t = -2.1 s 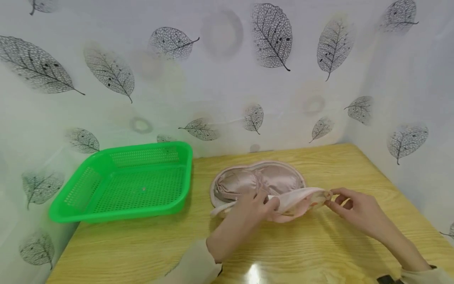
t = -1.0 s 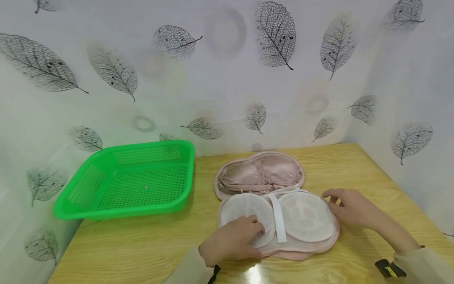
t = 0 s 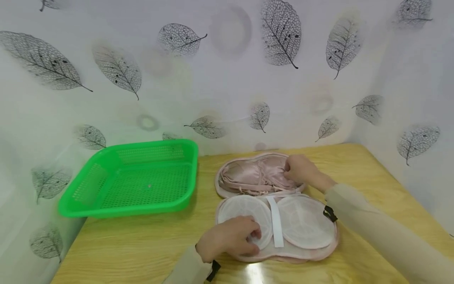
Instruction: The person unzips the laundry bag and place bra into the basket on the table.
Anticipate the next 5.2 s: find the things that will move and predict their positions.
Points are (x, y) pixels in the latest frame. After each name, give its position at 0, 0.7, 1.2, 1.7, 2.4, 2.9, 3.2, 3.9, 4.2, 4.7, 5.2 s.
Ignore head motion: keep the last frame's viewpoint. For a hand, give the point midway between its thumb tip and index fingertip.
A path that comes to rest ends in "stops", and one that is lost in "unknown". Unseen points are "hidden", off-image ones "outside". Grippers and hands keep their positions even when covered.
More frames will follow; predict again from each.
pink satin bra: (260, 175) (259, 175) (260, 174) (262, 170) (268, 153) (255, 172) (248, 175) (246, 175) (253, 170) (257, 164) (249, 160)
left hand: (258, 248) (257, 247) (257, 247) (257, 246) (257, 246) (258, 247) (256, 252) (248, 253) stops
right hand: (287, 176) (291, 164) (290, 159) (295, 145) (303, 111) (265, 158) (258, 174) (259, 176) (266, 150) (263, 135) (255, 126)

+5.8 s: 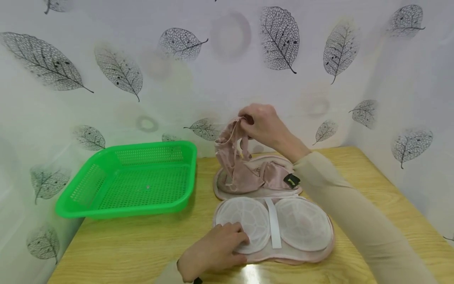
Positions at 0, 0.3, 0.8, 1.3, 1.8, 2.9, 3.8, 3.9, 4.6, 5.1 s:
pink satin bra: (233, 155) (225, 150) (211, 145) (186, 144) (168, 151) (157, 182) (151, 191) (151, 190) (152, 192) (160, 188)
right hand: (240, 118) (234, 114) (219, 110) (195, 110) (173, 114) (164, 163) (157, 181) (156, 184) (153, 185) (166, 170)

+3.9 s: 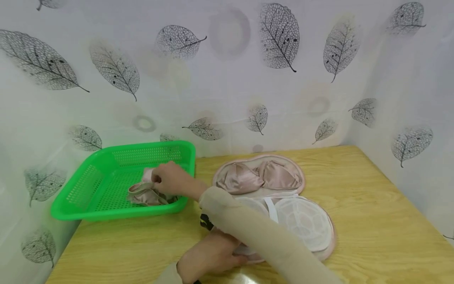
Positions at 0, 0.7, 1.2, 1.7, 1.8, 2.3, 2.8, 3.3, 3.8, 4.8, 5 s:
right hand: (155, 185) (151, 186) (164, 171) (219, 161) (227, 160) (265, 163) (276, 173) (286, 177) (289, 177) (290, 154) (288, 149)

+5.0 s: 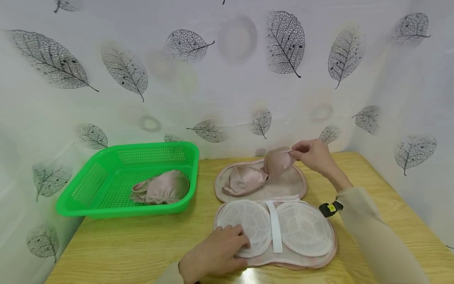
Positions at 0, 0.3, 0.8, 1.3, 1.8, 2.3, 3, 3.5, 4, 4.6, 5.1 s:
pink satin bra: (263, 170) (262, 166) (259, 162) (258, 155) (258, 148) (248, 141) (228, 137) (210, 139) (189, 136) (163, 133) (145, 164)
right hand: (291, 153) (291, 147) (291, 138) (286, 128) (280, 118) (270, 107) (244, 96) (221, 96) (194, 93) (161, 86) (137, 123)

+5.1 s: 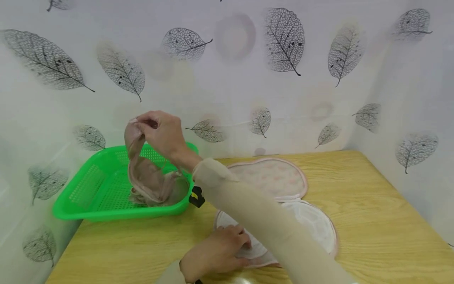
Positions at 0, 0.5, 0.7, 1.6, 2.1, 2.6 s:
pink satin bra: (143, 166) (145, 180) (145, 181) (149, 183) (150, 183) hidden
right hand: (134, 124) (141, 150) (144, 157) (177, 162) (195, 164) unknown

